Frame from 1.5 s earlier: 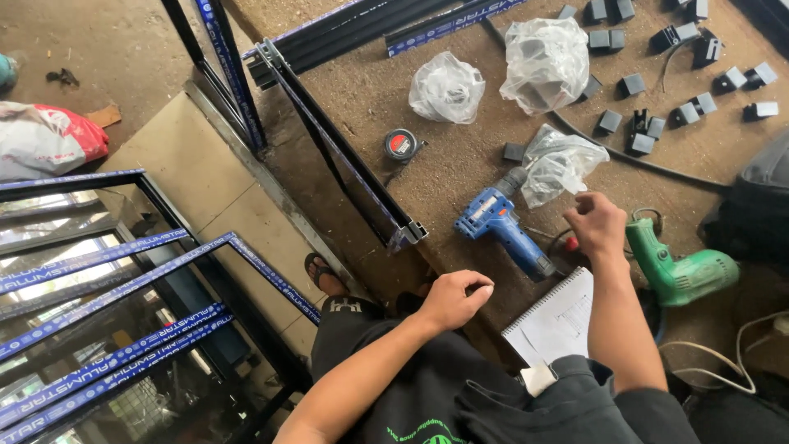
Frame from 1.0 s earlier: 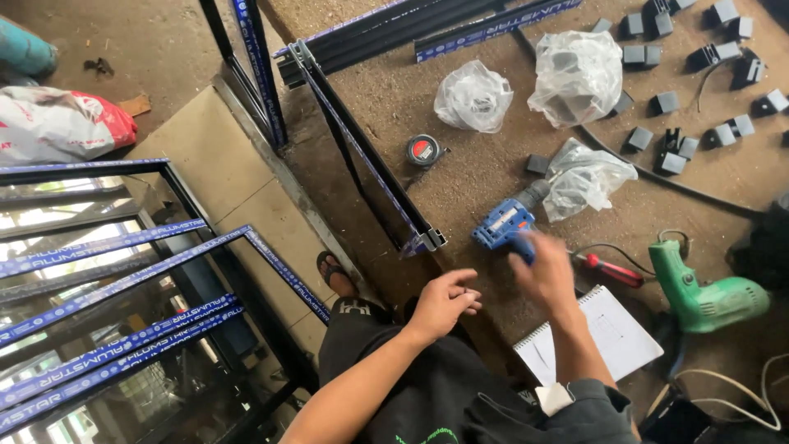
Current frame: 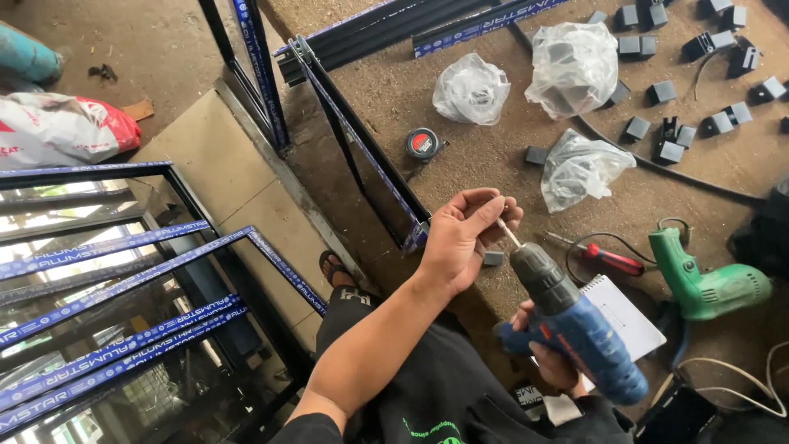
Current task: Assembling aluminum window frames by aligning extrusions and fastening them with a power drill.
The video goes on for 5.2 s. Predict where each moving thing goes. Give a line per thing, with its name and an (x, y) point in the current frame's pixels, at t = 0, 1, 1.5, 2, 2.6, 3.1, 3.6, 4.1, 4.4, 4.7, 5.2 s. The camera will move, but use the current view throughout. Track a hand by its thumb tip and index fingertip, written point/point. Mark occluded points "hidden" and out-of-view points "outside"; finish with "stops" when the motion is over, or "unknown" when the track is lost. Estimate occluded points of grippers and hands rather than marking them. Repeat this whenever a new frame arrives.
blue cordless drill: (574, 331) (560, 349) (502, 338) (501, 336) (493, 324) (491, 316) (469, 307) (459, 298) (456, 295) (454, 291) (451, 284)
small metal screw: (499, 221) (491, 245) (444, 250) (442, 251) (439, 246) hidden hidden hidden hidden hidden hidden
left hand: (498, 204)/(495, 197) (484, 236)/(482, 229) (445, 251)/(451, 250) (444, 252)/(449, 251) (438, 243)/(442, 239) (405, 179)/(410, 189) (380, 201)/(404, 204) stops
right hand: (534, 343)/(525, 307) (513, 337)/(510, 308) (490, 346)/(498, 306) (498, 337)/(498, 305) (489, 328)/(486, 288) (490, 315)/(483, 283) (484, 305)/(474, 285) (476, 302)/(469, 282) (476, 299)/(468, 282) (475, 293)/(466, 277) (475, 293)/(465, 276)

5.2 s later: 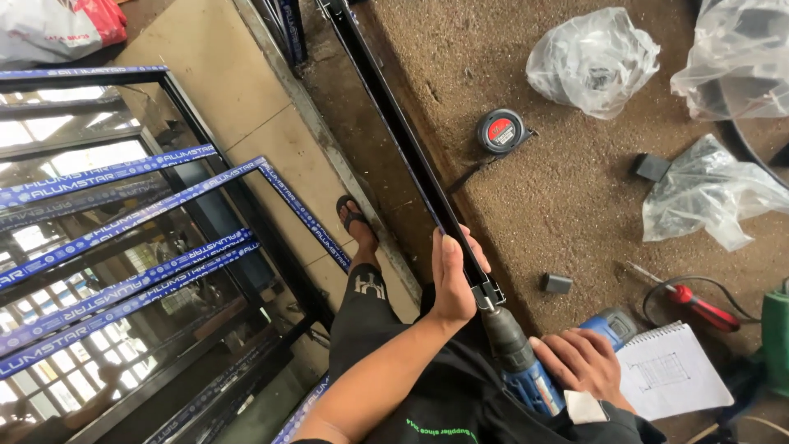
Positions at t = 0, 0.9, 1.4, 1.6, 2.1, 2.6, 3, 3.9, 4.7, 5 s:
blue cordless drill: (528, 374) (501, 362) (498, 358) (498, 351) (497, 350) (501, 377) (501, 401) (565, 341) (516, 422) outside
black aluminum window frame with blue tape: (413, 154) (395, 140) (396, 140) (398, 130) (399, 128) (386, 163) (355, 158) (341, 177) (339, 209) (362, 194)
left hand: (450, 243)/(471, 240) (451, 215)/(451, 232) (460, 210)/(451, 222) (457, 208)/(451, 223) (457, 208)/(451, 222) (442, 220)/(442, 232) (409, 193)/(414, 213) (397, 204)/(413, 225) (386, 251)/(403, 262) (421, 260)/(422, 265)
right hand: (546, 370)/(535, 341) (514, 348)/(507, 328) (520, 341)/(506, 319) (520, 341)/(505, 320) (520, 343)/(505, 321) (529, 376)/(510, 347) (526, 394)/(512, 360) (526, 368)/(523, 334) (523, 415)/(515, 365) (519, 428)/(510, 398)

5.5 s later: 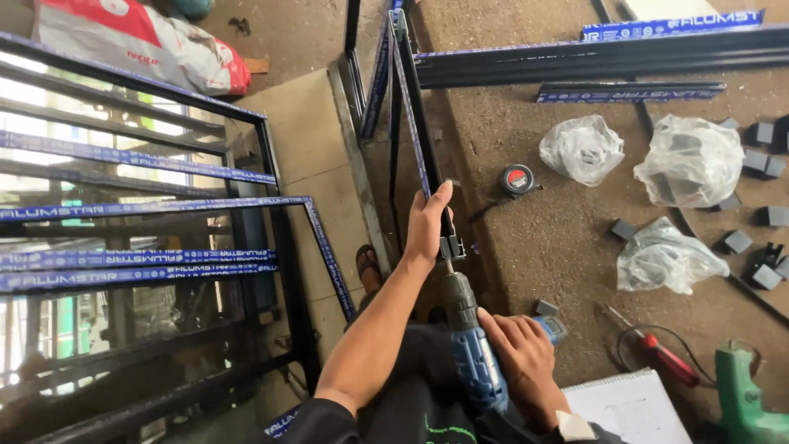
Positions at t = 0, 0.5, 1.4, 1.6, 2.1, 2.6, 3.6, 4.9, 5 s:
blue cordless drill: (475, 352) (464, 350) (561, 290) (553, 281) (538, 279) stops
black aluminum window frame with blue tape: (417, 138) (408, 143) (357, 89) (361, 93) (371, 149) (381, 161) (351, 128) (376, 166) (381, 169)
left hand: (448, 185)/(446, 196) (434, 178)/(434, 194) (373, 87)/(387, 109) (385, 131)/(391, 139) (416, 175)/(424, 191) (434, 199)/(434, 208) (399, 186)/(398, 171) (284, 91)/(235, 11) (296, 97)/(253, 23)
right hand: (493, 334)/(483, 309) (482, 332)/(468, 301) (576, 317)/(584, 264) (567, 309)/(565, 258) (439, 263)/(454, 230) (457, 268)/(473, 244) (431, 282)/(453, 242) (428, 278)/(424, 253) (428, 280)/(426, 254)

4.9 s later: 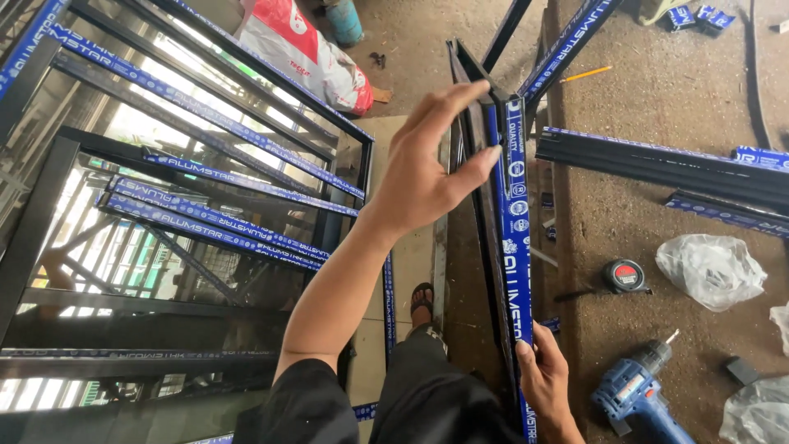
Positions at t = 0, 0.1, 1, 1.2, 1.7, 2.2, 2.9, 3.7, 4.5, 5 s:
black aluminum window frame with blue tape: (499, 222) (504, 226) (516, 234) (520, 238) (500, 236) (512, 240) (415, 160) (446, 162) (528, 234) (588, 229)
left hand: (495, 152)/(485, 87) (501, 159)/(495, 98) (515, 187)/(521, 132) (518, 185)/(528, 130) (488, 190)/(502, 133) (518, 191)/(522, 144) (371, 129)/(342, 98) (276, 123)/(305, 110) (527, 139)/(521, 138) (599, 289)/(590, 286)
right hand: (521, 344)/(521, 318) (521, 347)/(522, 320) (525, 358)/(526, 330) (526, 362)/(524, 336) (514, 360)/(523, 329) (520, 362)/(525, 333) (437, 274)/(451, 236) (573, 194)/(580, 187) (539, 321)/(557, 313) (577, 335)/(601, 306)

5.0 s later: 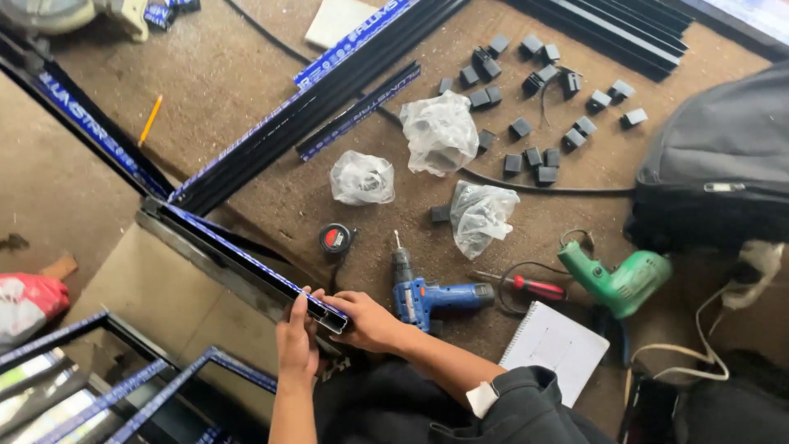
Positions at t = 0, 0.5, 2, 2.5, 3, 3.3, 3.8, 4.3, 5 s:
small black plastic corner block: (519, 128) (519, 128) (333, 324) (331, 326) hidden hidden hidden hidden hidden
small metal screw: hidden hidden hidden hidden hidden hidden hidden (498, 210) (404, 343)
left hand: (304, 297)/(308, 289) (325, 301)/(319, 297) (338, 343)/(312, 320) (331, 353)/(295, 336) (459, 350)/(456, 341) (436, 358)/(433, 349) (411, 368)/(408, 363) (404, 364)/(406, 360) (403, 341)/(404, 339)
right hand: (333, 339)/(322, 300) (513, 138)/(533, 117) (321, 329)/(329, 312) (379, 279)/(381, 266) (487, 231)/(488, 222) (488, 217)/(493, 218) (488, 229)/(489, 226) (493, 218)/(496, 218) (416, 355)/(406, 340)

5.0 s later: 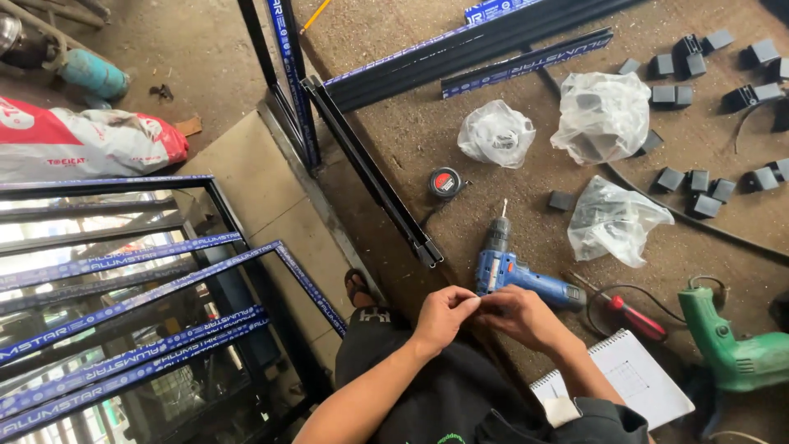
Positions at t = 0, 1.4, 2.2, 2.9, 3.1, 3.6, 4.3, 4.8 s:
blue cordless drill: (512, 271) (562, 368) (526, 373) (491, 352) (487, 348) (487, 341) (474, 336) (468, 331)
black aluminum window frame with blue tape: (372, 175) (372, 175) (372, 175) (372, 175) (372, 175) (371, 164) (361, 172) (358, 166)
small metal screw: (478, 300) (495, 252) (471, 275) (439, 268) (437, 266) hidden hidden hidden
left hand: (479, 298)/(478, 297) (491, 244)/(501, 245) (471, 274)/(484, 277) (438, 267)/(449, 264) (437, 270)/(447, 263) (398, 201)/(407, 220) (407, 221)/(421, 241) (402, 221)/(417, 238)
right hand: (485, 315)/(481, 298) (529, 360)/(549, 323) (518, 387)/(534, 340) (501, 348)/(492, 319) (495, 342)/(489, 315) (495, 335)/(488, 306) (488, 331)/(479, 310) (487, 330)/(476, 313)

